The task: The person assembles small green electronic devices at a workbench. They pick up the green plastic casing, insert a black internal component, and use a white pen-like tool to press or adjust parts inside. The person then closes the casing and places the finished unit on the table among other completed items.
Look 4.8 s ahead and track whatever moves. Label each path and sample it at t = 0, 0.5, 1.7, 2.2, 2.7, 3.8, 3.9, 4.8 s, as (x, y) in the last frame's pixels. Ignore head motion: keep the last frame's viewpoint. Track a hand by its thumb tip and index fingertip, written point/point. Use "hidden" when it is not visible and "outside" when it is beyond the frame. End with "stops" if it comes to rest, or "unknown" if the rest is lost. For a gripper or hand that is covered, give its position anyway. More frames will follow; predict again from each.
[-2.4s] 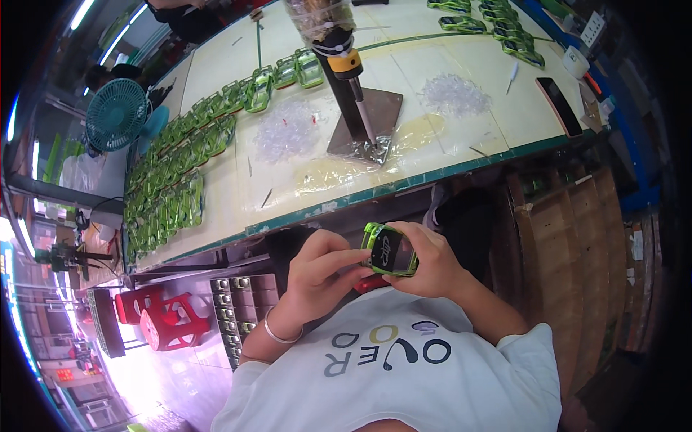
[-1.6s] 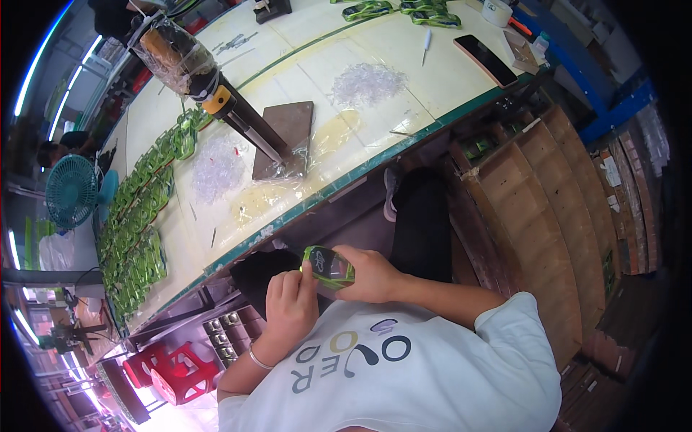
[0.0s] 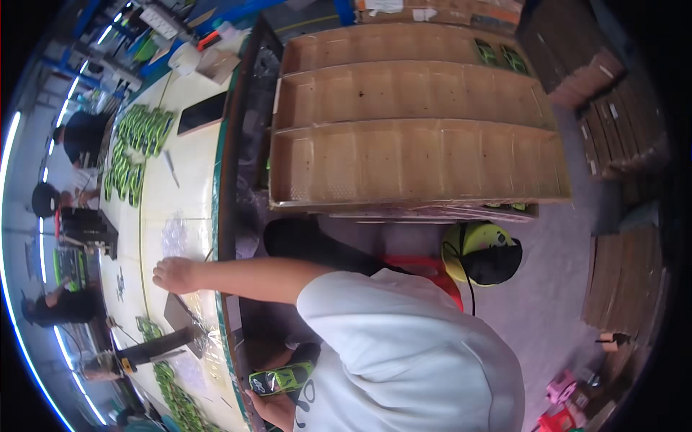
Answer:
green toy car body shell: (279, 379) (267, 377) (272, 375) (276, 378) (286, 384) (261, 351) (256, 344) (220, 348)
left hand: (245, 391)/(250, 376) (229, 380)/(236, 367) (261, 376)/(269, 364) (265, 381)/(273, 371) (264, 380)/(278, 372) (255, 382)/(242, 342) (260, 371)/(238, 337) (216, 372)/(207, 335)
right hand: (167, 281)/(167, 275) (183, 307)/(181, 307) (259, 359)/(261, 357) (268, 362)/(261, 359) (270, 367)/(258, 359) (244, 334)/(239, 338) (239, 328)/(233, 331) (198, 324)/(201, 349)

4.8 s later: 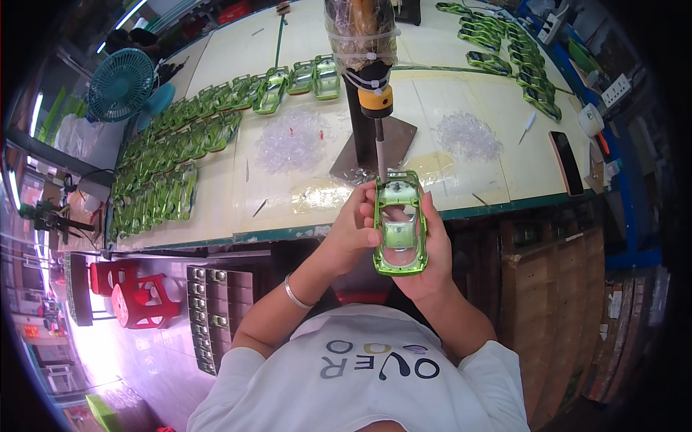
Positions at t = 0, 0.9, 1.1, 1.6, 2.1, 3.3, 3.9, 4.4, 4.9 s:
green toy car body shell: (399, 222) (408, 220) (406, 219) (414, 212) (414, 211) (512, 97) (481, 57) stops
green toy car body shell: (185, 193) (185, 193) (185, 193) (185, 193) (185, 193) (185, 193) (185, 193) (190, 186) (349, 281)
left hand: (384, 236)/(384, 182) (396, 238)/(386, 184) (389, 239)/(373, 187) (384, 279)/(364, 187) (382, 287)/(363, 188) (344, 264)/(352, 249) (315, 242)/(317, 233) (204, 192)/(201, 199) (318, 225)/(330, 230)
right hand: (431, 193)/(383, 188) (441, 195)/(404, 186) (425, 197)/(395, 190) (434, 182)/(397, 193) (434, 181)/(388, 191) (510, 113)/(511, 96) (487, 80)/(478, 57) (500, 154)/(495, 139) (353, 290)/(346, 254)

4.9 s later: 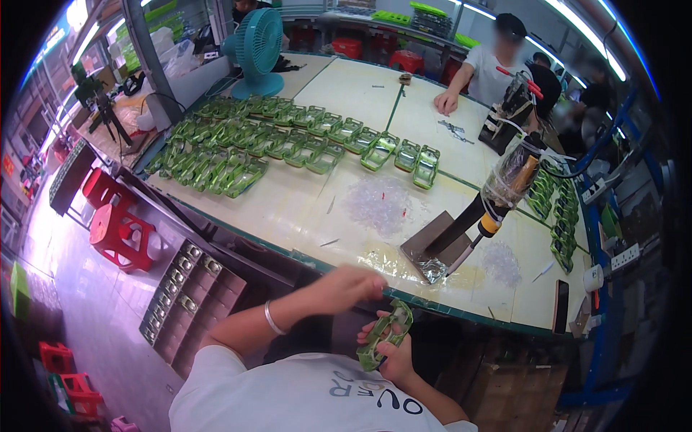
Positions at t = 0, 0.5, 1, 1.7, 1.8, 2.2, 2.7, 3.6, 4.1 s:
green toy car body shell: (385, 335) (393, 353) (392, 355) (411, 353) (425, 347) (436, 333) (432, 338) (415, 329) (416, 330)
left hand: (380, 281)/(381, 289) (336, 212)/(341, 206) (331, 220)/(334, 216) (350, 251)/(354, 246) (357, 262)/(364, 253) (402, 340)/(419, 325) (411, 349)/(430, 329) (395, 326)/(403, 311) (406, 326)/(419, 325)
right hand: (379, 344)/(378, 313) (384, 356)/(390, 335) (384, 357)/(389, 336) (394, 360)/(408, 334) (402, 358)/(422, 329) (408, 349)/(442, 313) (405, 348)/(440, 317) (397, 342)/(424, 318) (400, 341)/(426, 318)

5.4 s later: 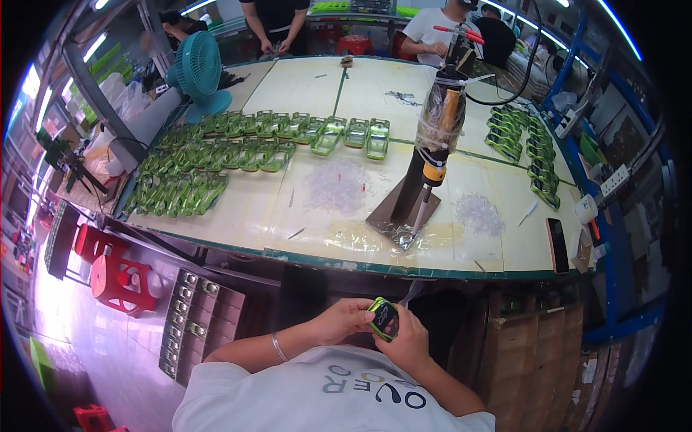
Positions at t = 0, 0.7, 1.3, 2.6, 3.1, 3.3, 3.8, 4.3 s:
left hand: (374, 315)/(387, 311) (377, 310)/(378, 296) (373, 321)/(375, 306) (370, 319)/(377, 306) (364, 324)/(372, 312) stops

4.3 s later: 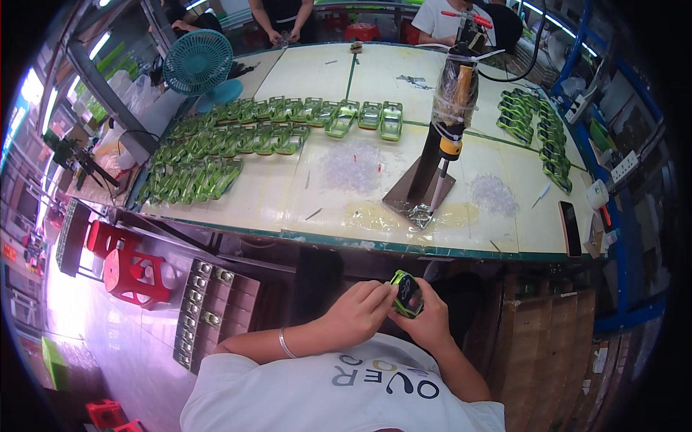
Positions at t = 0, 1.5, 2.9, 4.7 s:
green toy car body shell: (407, 294) (399, 332) (396, 312) (397, 295)
left hand: (385, 307)/(394, 290) (408, 333)/(414, 307) (394, 312)/(400, 302) (399, 297)/(399, 289)
right hand: (392, 314)/(410, 281) (403, 315)/(399, 309) (486, 225)/(491, 213) (424, 284)/(421, 277)

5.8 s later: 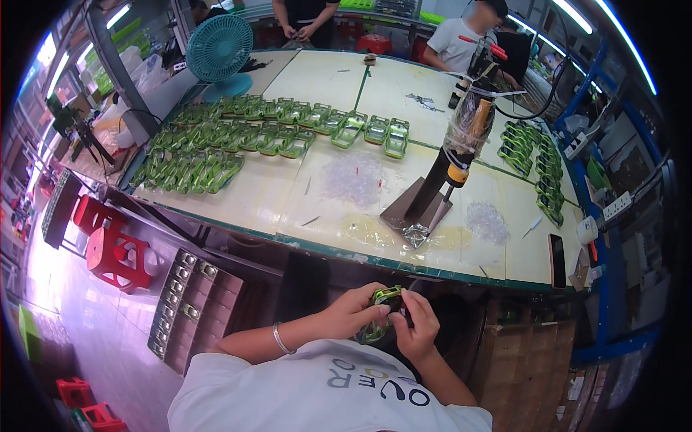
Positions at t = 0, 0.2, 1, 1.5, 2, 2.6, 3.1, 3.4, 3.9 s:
left hand: (387, 308)/(391, 298) (388, 304)/(391, 294) (387, 283)/(389, 299) (379, 292)/(376, 304) (386, 289)/(382, 304) (378, 291)/(387, 299) (381, 292)/(390, 301) (383, 292)/(393, 302) (387, 290)/(391, 295)
right hand: (387, 316)/(406, 291) (361, 327)/(403, 284) (380, 323)/(391, 286) (372, 325)/(387, 290) (377, 326)/(394, 289) (374, 333)/(370, 313) (371, 335)/(366, 316) (374, 338)/(370, 318) (378, 333)/(378, 312)

